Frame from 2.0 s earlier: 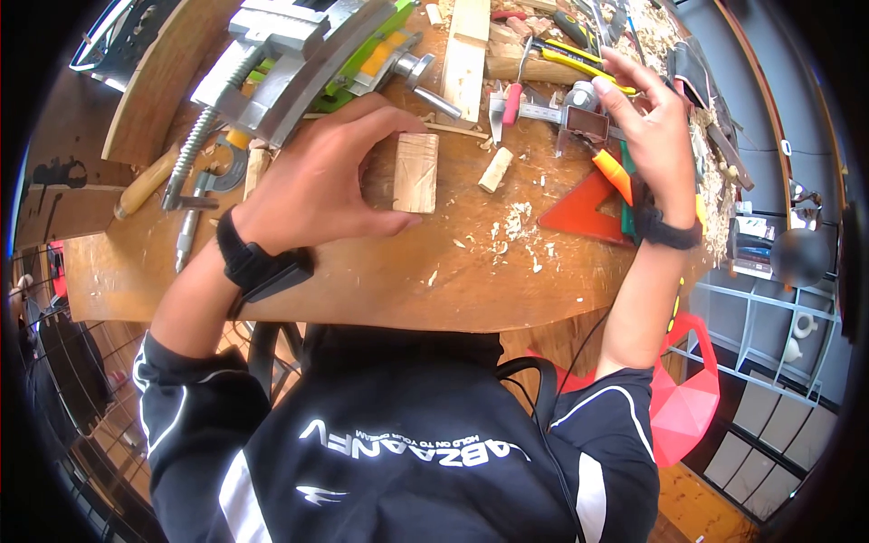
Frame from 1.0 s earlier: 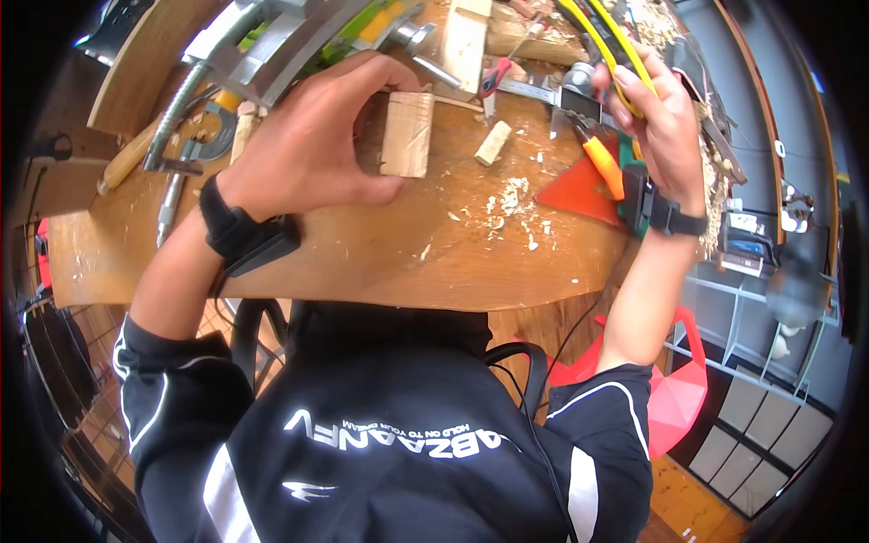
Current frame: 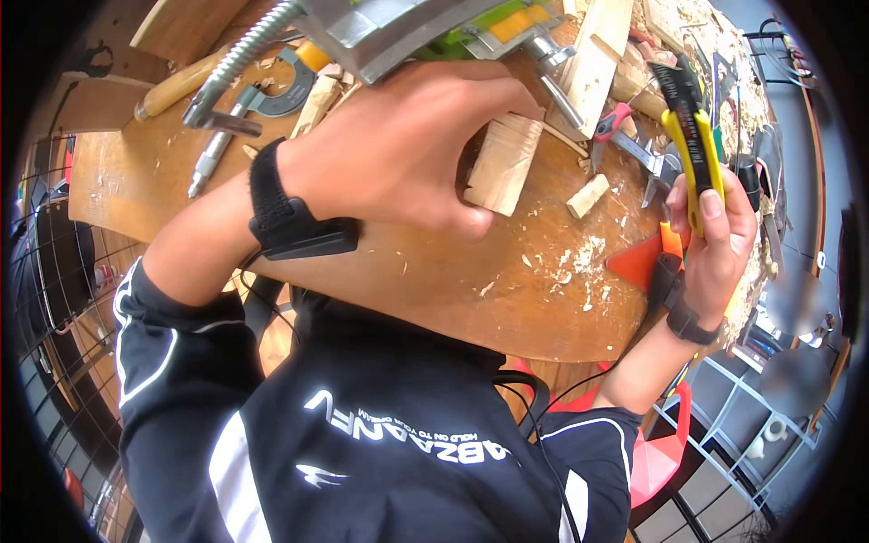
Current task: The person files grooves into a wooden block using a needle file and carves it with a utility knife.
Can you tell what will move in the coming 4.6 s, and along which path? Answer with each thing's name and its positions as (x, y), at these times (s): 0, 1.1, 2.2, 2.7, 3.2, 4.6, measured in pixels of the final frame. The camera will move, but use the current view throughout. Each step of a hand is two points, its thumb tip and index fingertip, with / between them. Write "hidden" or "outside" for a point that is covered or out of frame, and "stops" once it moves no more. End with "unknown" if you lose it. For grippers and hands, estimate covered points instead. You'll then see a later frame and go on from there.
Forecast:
yellow utility knife: (697, 152) (596, 213) (594, 224) (593, 225) (591, 225) (608, 217)
left hand: (473, 197)/(523, 112) (465, 194)/(527, 116) (485, 202)/(536, 105) (502, 222)/(535, 109) (504, 213)/(539, 112) (491, 209)/(530, 109)
right hand: (707, 193)/(687, 152) (609, 240)/(615, 193) (607, 250)/(604, 200) (605, 249)/(604, 200) (602, 250)/(601, 200) (615, 242)/(615, 190)

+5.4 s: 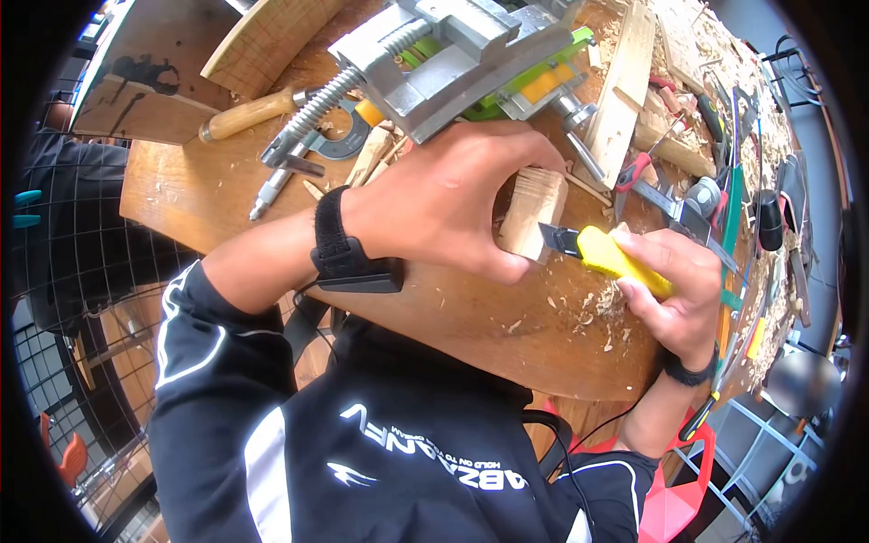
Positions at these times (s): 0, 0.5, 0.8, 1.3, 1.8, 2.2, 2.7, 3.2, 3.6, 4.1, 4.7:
rectangular wooden block: (532, 213) (533, 207) (532, 204) (531, 200) (531, 199) (531, 197) stops
left hand: (518, 248)/(560, 169) (517, 240)/(549, 165) (519, 236)/(564, 162) (544, 253)/(566, 163) (546, 252)/(564, 164) (548, 252)/(566, 163) (548, 248)/(565, 162) (546, 245)/(563, 158) (547, 251)/(569, 161) (547, 245)/(563, 160) (544, 238)/(551, 156)
right hand: (625, 281)/(620, 233) (623, 278)/(623, 232) (618, 278)/(614, 233) (614, 279)/(611, 230) (614, 280)/(609, 230) (614, 278)/(611, 230) (612, 274)/(614, 228) (616, 275)/(614, 226) (617, 277)/(613, 230) (610, 274)/(614, 225) (608, 270)/(614, 224)

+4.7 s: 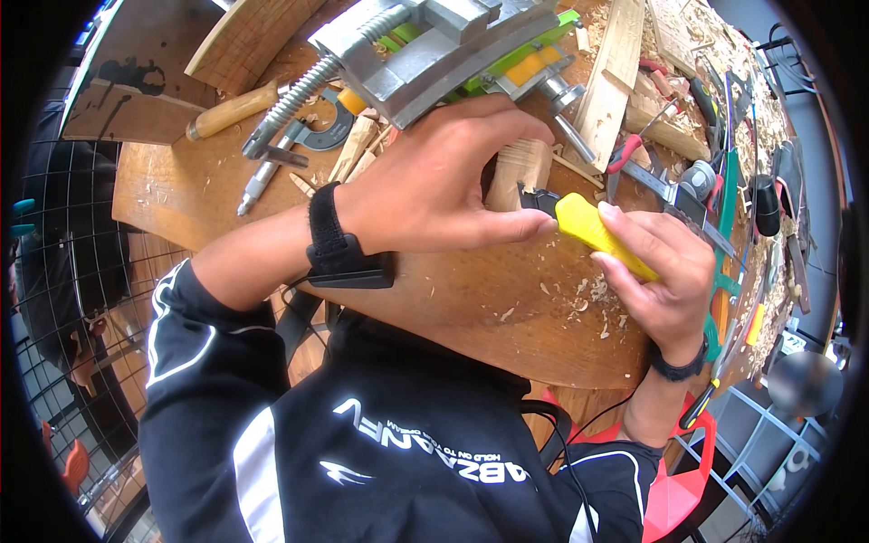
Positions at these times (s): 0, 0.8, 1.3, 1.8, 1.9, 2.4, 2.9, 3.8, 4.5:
yellow utility knife: (595, 231) (597, 222) (612, 236) (597, 234) stops
right hand: (602, 255)/(606, 207) (604, 247)/(613, 197) (621, 261)/(621, 213) (602, 258)/(605, 209) stops

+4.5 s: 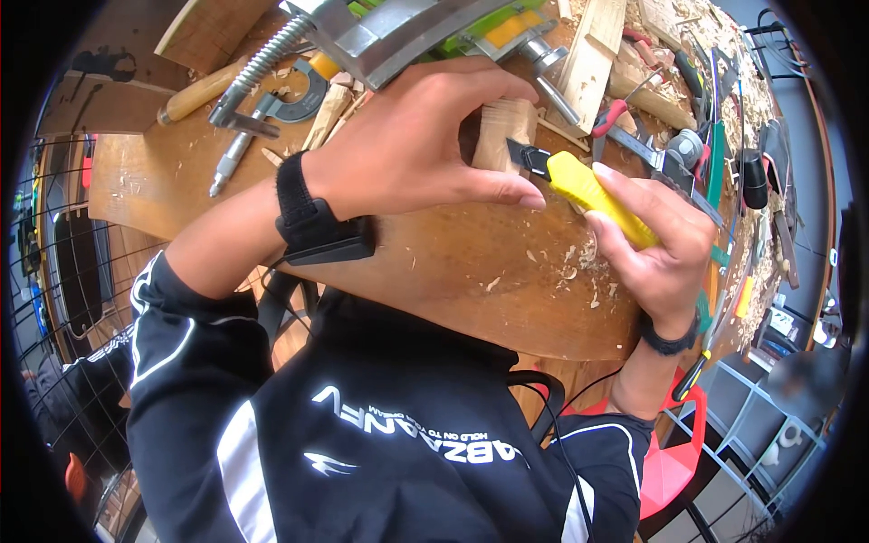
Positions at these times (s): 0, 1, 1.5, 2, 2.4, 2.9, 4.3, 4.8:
rectangular wooden block: (505, 137) (502, 144) (504, 147) (504, 146) (503, 147) (506, 155) (502, 153) (501, 149)
yellow utility knife: (589, 194) (588, 194) (596, 187) (594, 200) (599, 193) (616, 177) (587, 204) (584, 206)
left hand: (515, 188)/(529, 100) (497, 184)/(525, 102) (496, 186)/(532, 102) (499, 184)/(540, 103) (500, 187)/(545, 99) (485, 183)/(527, 105) (517, 217)/(544, 118) (519, 205)/(533, 119)
right hand: (596, 218)/(601, 167) (595, 215)/(599, 172) (614, 205)/(608, 169) (607, 217)/(603, 181) (610, 215)/(609, 179) (625, 200)/(627, 162) (597, 224)/(596, 177) (592, 226)/(593, 179)

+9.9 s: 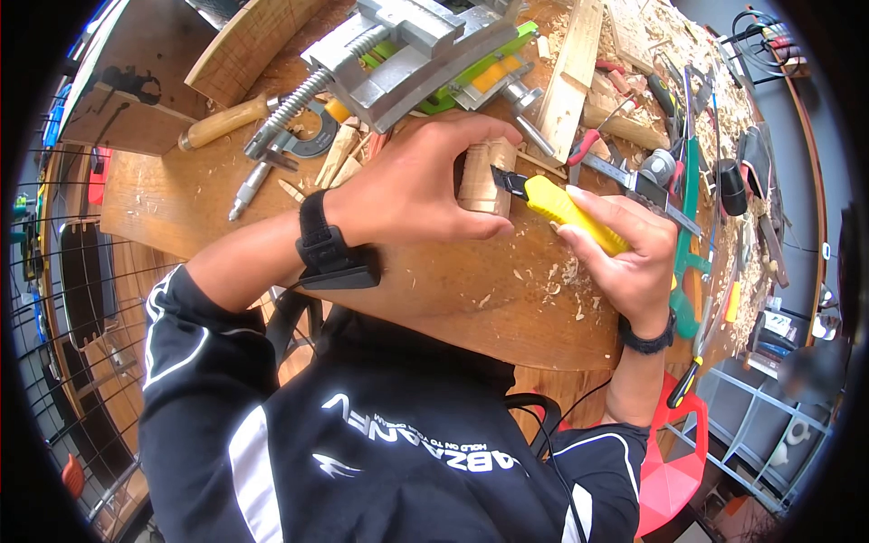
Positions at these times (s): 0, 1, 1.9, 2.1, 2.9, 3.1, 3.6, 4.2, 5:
yellow utility knife: (563, 210) (564, 212) (590, 206) (584, 207) (571, 218) (568, 215) (566, 208) (574, 208) (574, 220)
left hand: (498, 225)/(510, 140) (492, 221)/(511, 143) (494, 224)/(521, 138) (481, 222)/(520, 136) (475, 220)/(522, 139) (473, 221)/(522, 138) (474, 222)/(525, 135) stops
right hand: (565, 235)/(575, 190) (563, 237)/(575, 191) (591, 223)/(600, 185) (588, 224)/(594, 188) (584, 235)/(580, 202) (580, 232)/(577, 202) (582, 224)/(575, 198) (590, 225)/(582, 201) (588, 236)/(581, 206)

